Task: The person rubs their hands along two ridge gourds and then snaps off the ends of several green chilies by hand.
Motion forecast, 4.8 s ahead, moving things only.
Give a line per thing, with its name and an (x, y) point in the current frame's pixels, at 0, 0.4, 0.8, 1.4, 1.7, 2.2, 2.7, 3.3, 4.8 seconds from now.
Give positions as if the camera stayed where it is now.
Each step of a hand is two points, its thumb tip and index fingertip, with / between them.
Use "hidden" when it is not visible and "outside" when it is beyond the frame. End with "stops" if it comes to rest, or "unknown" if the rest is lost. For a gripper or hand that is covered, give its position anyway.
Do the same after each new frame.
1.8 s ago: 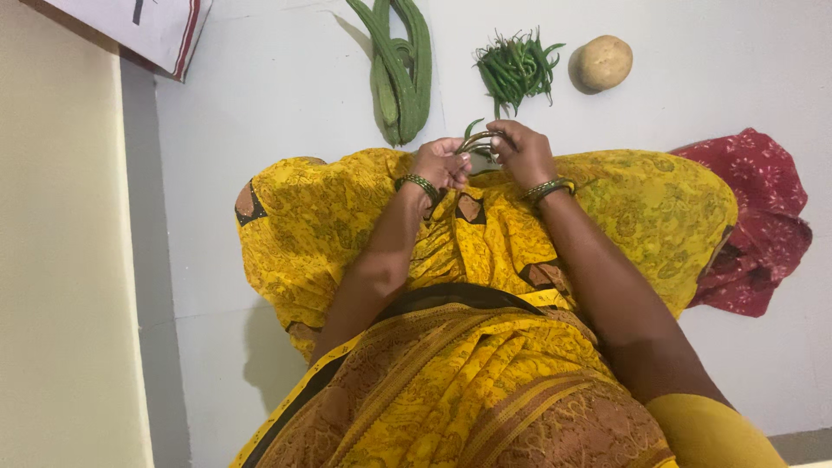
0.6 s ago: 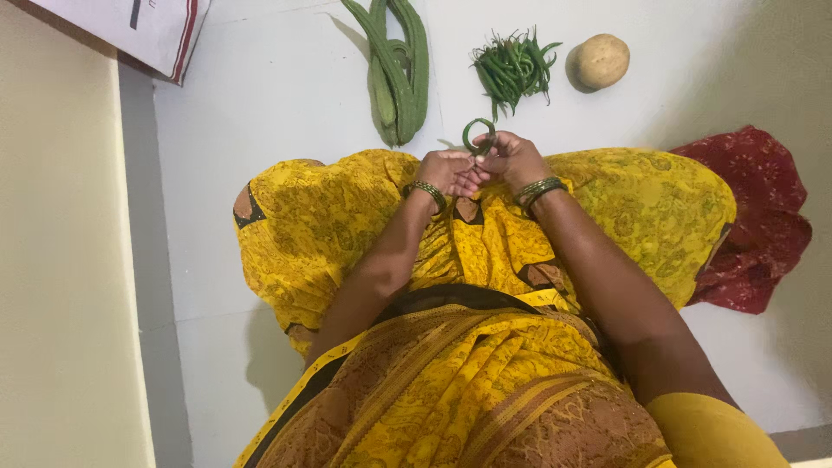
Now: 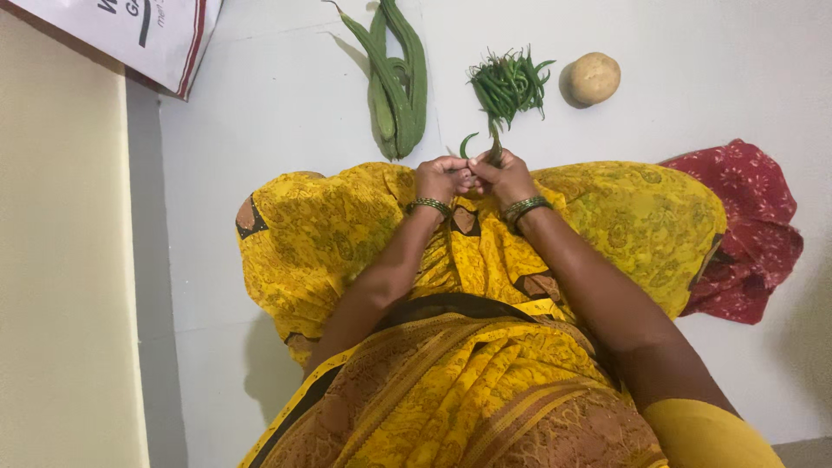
small bunch of brownish-green chilies: (494, 151) (482, 163) (477, 154) (487, 168) (488, 159) (484, 164) (484, 170) (485, 157) (483, 159)
right hand: (472, 159)/(478, 163) (488, 147)/(493, 151) (491, 145)/(489, 152) (497, 139)/(496, 144) (466, 168)/(467, 168) (499, 138)/(495, 146) (484, 145)/(487, 153) (472, 159)/(474, 164) (471, 158)/(474, 164)

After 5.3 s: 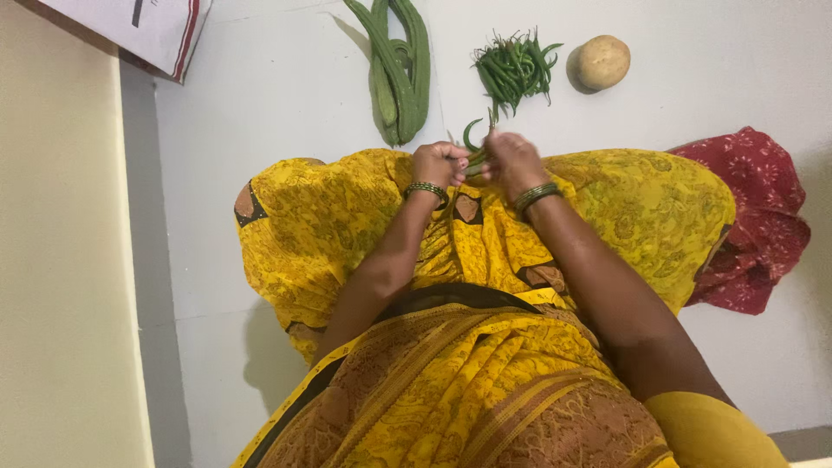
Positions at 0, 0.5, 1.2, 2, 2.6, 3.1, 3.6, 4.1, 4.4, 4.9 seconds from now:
small bunch of brownish-green chilies: (480, 155) (487, 159) (483, 157) (499, 137) (508, 77) (497, 85) (481, 83) (477, 96) (476, 91) (484, 102)
left hand: (463, 157)/(468, 154) (468, 164)/(472, 164) (466, 158)/(469, 150) (467, 142)/(471, 137) (469, 86)/(475, 83) (468, 98)/(476, 91) (453, 95)/(459, 89) (456, 106)/(461, 103) (452, 100)/(457, 97) (463, 111)/(466, 109)
right hand: (493, 133)/(488, 145) (496, 127)/(496, 137) (494, 134)/(495, 145) (485, 135)/(487, 136) (486, 80)/(488, 78) (490, 80)/(490, 79) (518, 57)/(512, 55) (490, 83)/(490, 86) (507, 68)/(491, 75) (496, 73)/(495, 79)

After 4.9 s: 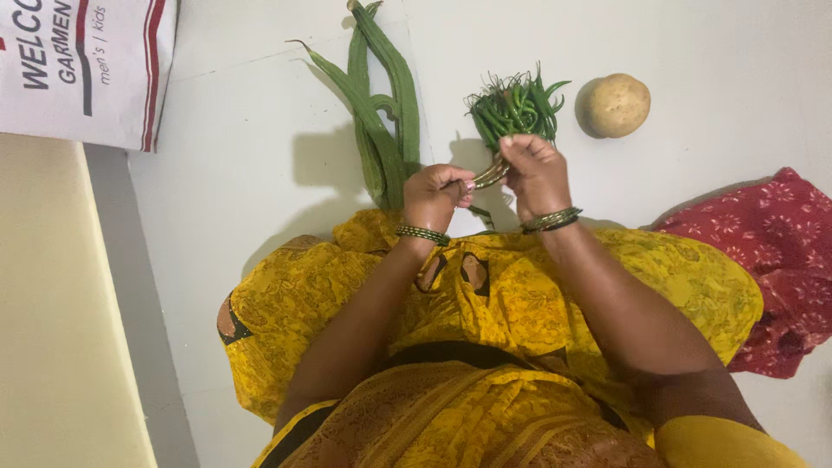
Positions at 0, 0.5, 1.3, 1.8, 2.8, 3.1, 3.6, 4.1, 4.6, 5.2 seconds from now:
small bunch of brownish-green chilies: (493, 172) (488, 165) (489, 164) (494, 171) (476, 148) (480, 156) (477, 144) (476, 143) (475, 139) (469, 136)
curved green chili: (474, 211) (474, 211) (474, 211) (474, 211) (474, 211) (474, 211) (474, 211) (469, 194) (438, 205) (438, 205)
slender green chili: (487, 235) (487, 235) (487, 235) (487, 235) hidden hidden hidden hidden hidden (483, 180)
left hand: (467, 179)/(471, 175) (459, 173)/(465, 169) (461, 173)/(465, 169) (462, 177)/(468, 174) (454, 159)/(458, 156) (454, 163)/(459, 163) (452, 158)/(452, 151) (450, 156)/(452, 148) (451, 151)/(453, 144) (447, 148)/(449, 141)
right hand: (507, 140)/(506, 146) (472, 173)/(470, 175) (471, 171)/(469, 175) (524, 127)/(516, 134) (506, 134)/(490, 147) (496, 139)/(492, 144) (461, 256)/(459, 245) (474, 234)/(464, 215) (467, 204)/(472, 202) (517, 134)/(515, 130)

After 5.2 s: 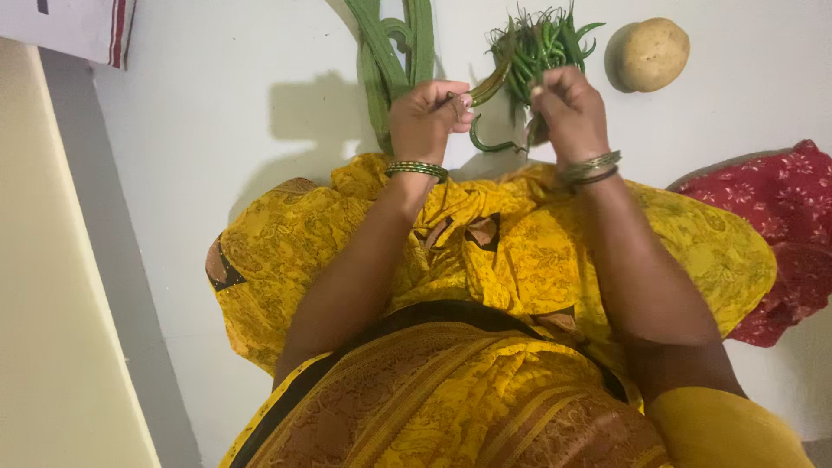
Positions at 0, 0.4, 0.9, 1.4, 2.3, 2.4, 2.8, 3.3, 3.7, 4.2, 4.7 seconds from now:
small bunch of brownish-green chilies: (491, 85) (484, 103) (475, 123) (467, 142) (476, 111) (481, 115) (496, 120) (502, 108) (503, 115) (506, 113) (509, 109)
slender green chili: (533, 127) (508, 125) (481, 123) (500, 156) stops
left hand: (464, 97)/(468, 89) (509, 194)/(514, 199) (506, 205)/(508, 207) (450, 125)/(450, 135) (446, 107)/(452, 105) (453, 112)/(458, 107) (470, 122)/(475, 120) (471, 119)/(475, 112) (476, 123)/(479, 117) (471, 109)/(476, 104) (474, 118)/(477, 111)
right hand: (543, 87)/(542, 83) (565, 73)/(564, 69) (488, 137)/(488, 131) (514, 114)/(507, 109) (486, 137)/(484, 127) (475, 137)/(472, 124) (505, 93)/(510, 101) (482, 117)/(477, 122) (532, 76)/(525, 87) (509, 98)/(508, 101) (492, 112)/(490, 111)

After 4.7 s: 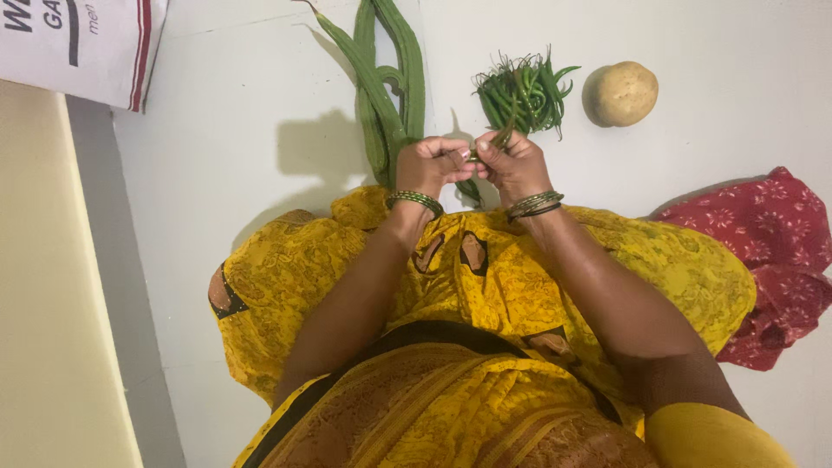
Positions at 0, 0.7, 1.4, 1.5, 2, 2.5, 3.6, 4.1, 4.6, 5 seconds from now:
small bunch of brownish-green chilies: (498, 140) (506, 152) (499, 149) (504, 149) (499, 148) (510, 154) (489, 131) (554, 92) (534, 93) (535, 96)
curved green chili: (464, 190) (464, 190) (464, 190) (464, 190) (464, 190) (464, 190) (464, 190) (464, 190) (464, 190) (455, 167)
left hand: (466, 149)/(469, 142) (475, 157)/(477, 151) (478, 157)/(479, 152) (479, 159)/(480, 153) (472, 154)/(473, 151) (479, 160)/(481, 155) (463, 145)/(464, 141) (472, 152)/(468, 135) (445, 136)/(445, 126) (444, 134)/(444, 123)
right hand: (482, 144)/(481, 142) (529, 102)/(526, 108) (510, 118)/(508, 125) (515, 111)/(514, 118) (488, 134)/(490, 141) (533, 99)/(530, 107) (478, 144)/(472, 153) (545, 99)/(557, 102) (525, 105)/(528, 90) (457, 175)/(462, 167)

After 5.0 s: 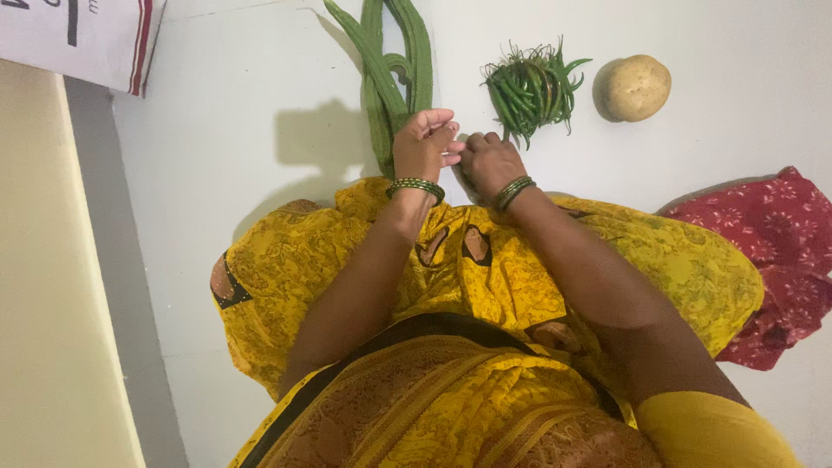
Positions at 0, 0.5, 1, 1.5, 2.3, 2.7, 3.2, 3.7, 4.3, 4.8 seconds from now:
curved green chili: (464, 161) (454, 133) (443, 105) (472, 115) (501, 114) (505, 119) (513, 143) (515, 147) (487, 131) (477, 123)
slender green chili: (473, 170) (463, 156) (461, 129) (445, 139) (548, 133) (510, 149) (523, 143) (518, 153) (489, 136) (478, 133)
left hand: (450, 126)/(451, 116) (455, 130)/(450, 120) (432, 118)/(423, 100) (430, 114)/(431, 97) (485, 148)/(489, 150) (491, 156)/(494, 158) (484, 156)/(488, 158) (473, 147)/(475, 135) (466, 139)/(468, 135) (452, 132)/(457, 126)
right hand: (463, 169)/(468, 161) (473, 152)/(481, 150) (486, 138)/(474, 128) (462, 143)/(460, 140) (531, 124)/(531, 113) (500, 137)/(507, 125) (484, 150)/(485, 142) (482, 142)/(484, 136) (502, 137)/(507, 129) (529, 132)/(534, 100)

